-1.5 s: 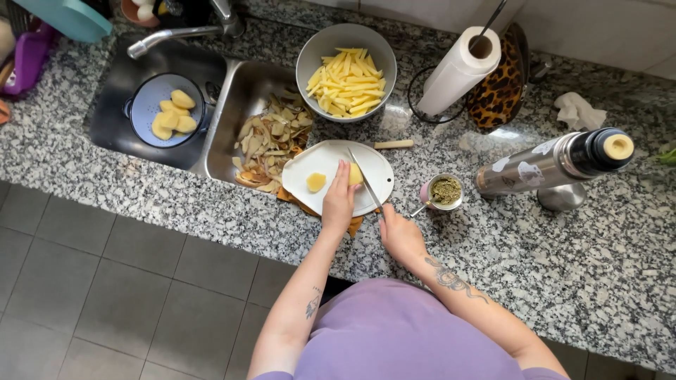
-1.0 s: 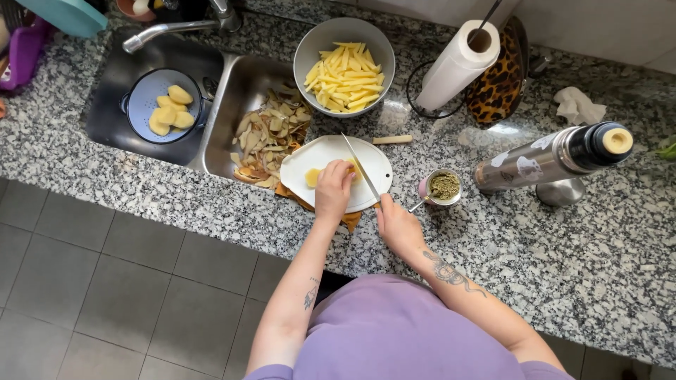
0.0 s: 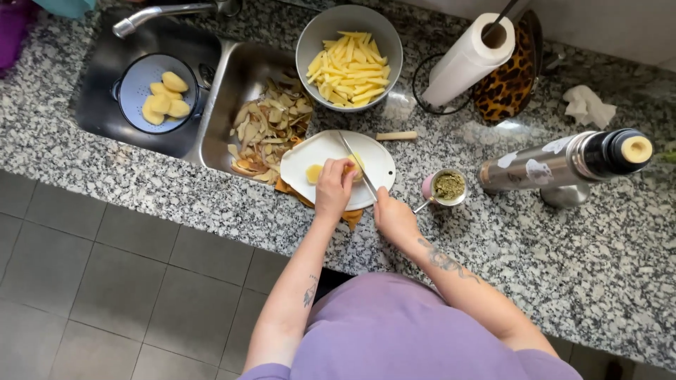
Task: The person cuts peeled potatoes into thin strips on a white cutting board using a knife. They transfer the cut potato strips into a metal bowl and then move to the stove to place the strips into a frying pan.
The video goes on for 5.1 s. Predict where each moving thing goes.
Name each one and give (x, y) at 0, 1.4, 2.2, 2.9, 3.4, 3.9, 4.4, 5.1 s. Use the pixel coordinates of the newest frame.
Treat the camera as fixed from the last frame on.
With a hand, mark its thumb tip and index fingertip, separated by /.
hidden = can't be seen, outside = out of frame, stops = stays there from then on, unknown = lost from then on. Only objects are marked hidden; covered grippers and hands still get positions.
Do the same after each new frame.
large black-handled knife: (361, 172) (358, 167) (353, 172) (364, 168) (363, 186) stops
left hand: (357, 172)/(352, 165) (353, 174)/(349, 167) (351, 174)/(347, 168) (337, 171)/(328, 127) (336, 183)/(353, 168) (340, 187)/(346, 168) (339, 186)/(346, 168) (349, 188)/(366, 179)

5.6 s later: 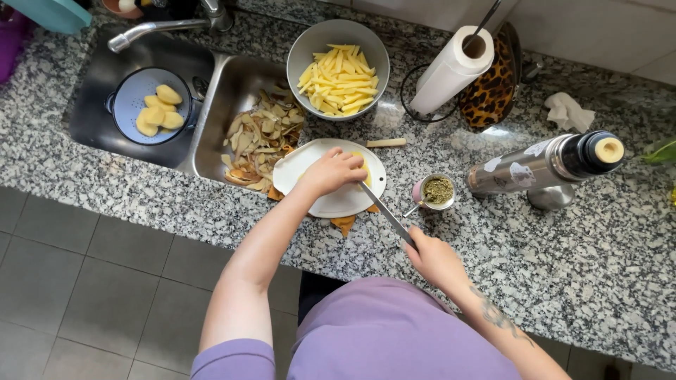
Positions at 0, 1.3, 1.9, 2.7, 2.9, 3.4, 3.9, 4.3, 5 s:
large black-handled knife: (388, 214) (342, 198) (335, 189) (330, 194) (332, 195) (330, 196) (329, 195) (326, 197) (349, 198)
small round potato piece: hidden (318, 185) (318, 184) (318, 185) (316, 184) (315, 185) (316, 184) (315, 187) (333, 191)
left hand: (358, 182)/(360, 176) (319, 187)/(319, 181) (321, 188)/(319, 181) (318, 186)/(315, 179) (320, 188)/(315, 181) (316, 185)/(313, 182) (315, 187)/(311, 185) (314, 188)/(310, 185) (339, 192)/(343, 189)
right hand: (409, 245)/(410, 236) (366, 229)/(371, 235) (353, 218)/(357, 218) (352, 223)/(358, 227) (356, 226)/(364, 231) (353, 230)/(360, 226) (350, 225)/(355, 227) (348, 226)/(351, 218) (371, 226)/(366, 209)

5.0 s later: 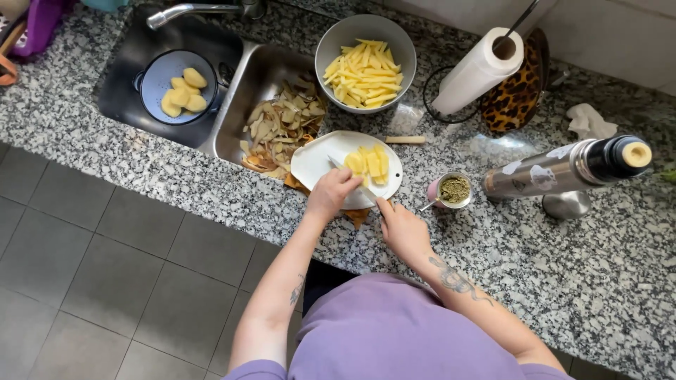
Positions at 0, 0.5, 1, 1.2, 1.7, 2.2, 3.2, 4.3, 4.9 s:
large black-handled knife: (365, 189) (418, 237) (394, 210) (391, 180) (352, 105) (361, 90) (495, 142) (499, 158) (494, 154)
white cutting board: (346, 170) (348, 171) (339, 173) (315, 156) (322, 74) (297, 62) (326, 180) stops
peeled potato: (368, 164) (368, 164) (357, 164) (334, 148) (344, 51) hidden hidden hidden hidden
small round potato piece: (349, 183) (347, 184) (342, 188) (319, 173) (312, 76) hidden hidden hidden hidden
thick potato strip: hidden hidden hidden hidden (438, 125) (438, 125) (438, 125) (459, 134) hidden
left hand: (355, 184)/(359, 181) (310, 150)/(303, 134) (291, 154)/(296, 163) (255, 135)/(266, 144) (255, 46)/(259, 53) (240, 8)/(240, 21) (375, 170)/(384, 163) (405, 171)/(405, 159) (392, 131)/(392, 133)
right hand: (385, 219)/(381, 201) (430, 264)/(426, 244) (421, 257)/(418, 237) (416, 232)/(417, 216) (375, 147)/(372, 135) (366, 114)/(367, 111) (496, 197)/(497, 183) (504, 210)/(503, 199) (500, 206)/(498, 195)

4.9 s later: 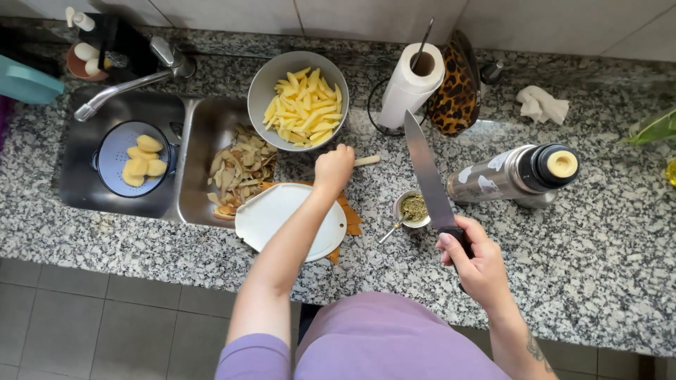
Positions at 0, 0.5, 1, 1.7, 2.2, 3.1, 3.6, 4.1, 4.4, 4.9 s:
large black-handled knife: (431, 182) (436, 184) (364, 203) (229, 191) (234, 193) (329, 235) (331, 243) (330, 240) (331, 237) (327, 232)
peeled potato: hidden hidden hidden (132, 160) (154, 153) (291, 216) (292, 233) (306, 237) (306, 235) (304, 223)
left hand: (345, 158)/(345, 160) (316, 114)/(303, 102) (255, 204)/(253, 195) (147, 149)/(135, 141) (165, 160)/(157, 145) (295, 227)/(289, 213) (300, 239)/(290, 232) (308, 236)/(303, 231) (314, 245)/(303, 228) (314, 233)/(301, 219)
right hand: (446, 235)/(444, 223) (449, 239)/(447, 219) (386, 256)/(385, 239) (231, 236)/(240, 220) (231, 239)/(242, 225) (350, 272)/(350, 260) (357, 273)/(358, 261) (357, 271)/(359, 258) (356, 267)/(356, 255) (350, 265)/(358, 261)

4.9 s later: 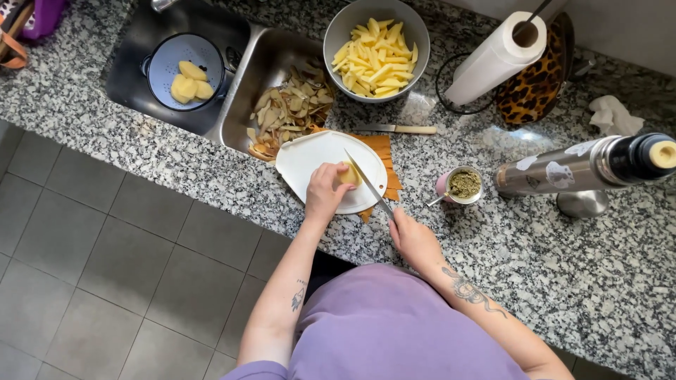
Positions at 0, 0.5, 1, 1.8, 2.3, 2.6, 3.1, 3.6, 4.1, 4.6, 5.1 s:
large black-handled knife: (372, 187) (360, 180) (365, 180) (365, 184) (362, 181) (362, 180) (359, 177) (355, 178) (356, 176) (352, 177) (352, 181)
right hand: (388, 223)/(395, 223) (377, 207)/(382, 214) (382, 214)/(389, 219) (384, 215)/(390, 219) (381, 214)/(387, 222) (379, 211)/(386, 219) (368, 200)/(376, 203) (371, 203)/(378, 208) (372, 207)/(378, 214) (365, 205)/(370, 208) (365, 206)/(371, 210)

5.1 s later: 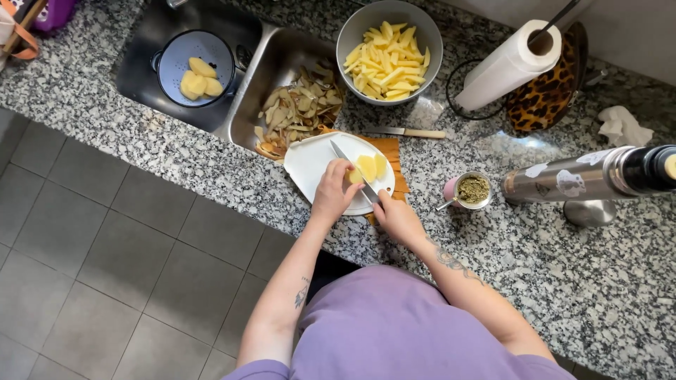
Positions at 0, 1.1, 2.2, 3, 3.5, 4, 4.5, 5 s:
large black-handled knife: (361, 180) (383, 179) (374, 192) (365, 188) (362, 181) (354, 173) (376, 201) (374, 204)
peeled potato: (355, 175) (353, 181) (348, 177) (348, 173) (347, 178) stops
left hand: (363, 185)/(352, 168) (348, 192)/(356, 174) (343, 192)/(347, 175) (349, 183)/(352, 167) (344, 188)/(343, 176) (339, 193)/(358, 176) (334, 186)/(338, 176) (339, 188)/(343, 179)
right hand: (374, 205)/(379, 209) (396, 212)/(403, 220) (399, 219)/(406, 223) (381, 202)/(388, 208) (385, 201)/(391, 207) (375, 196)/(383, 203) (404, 225)/(414, 236) (401, 226)/(406, 229)

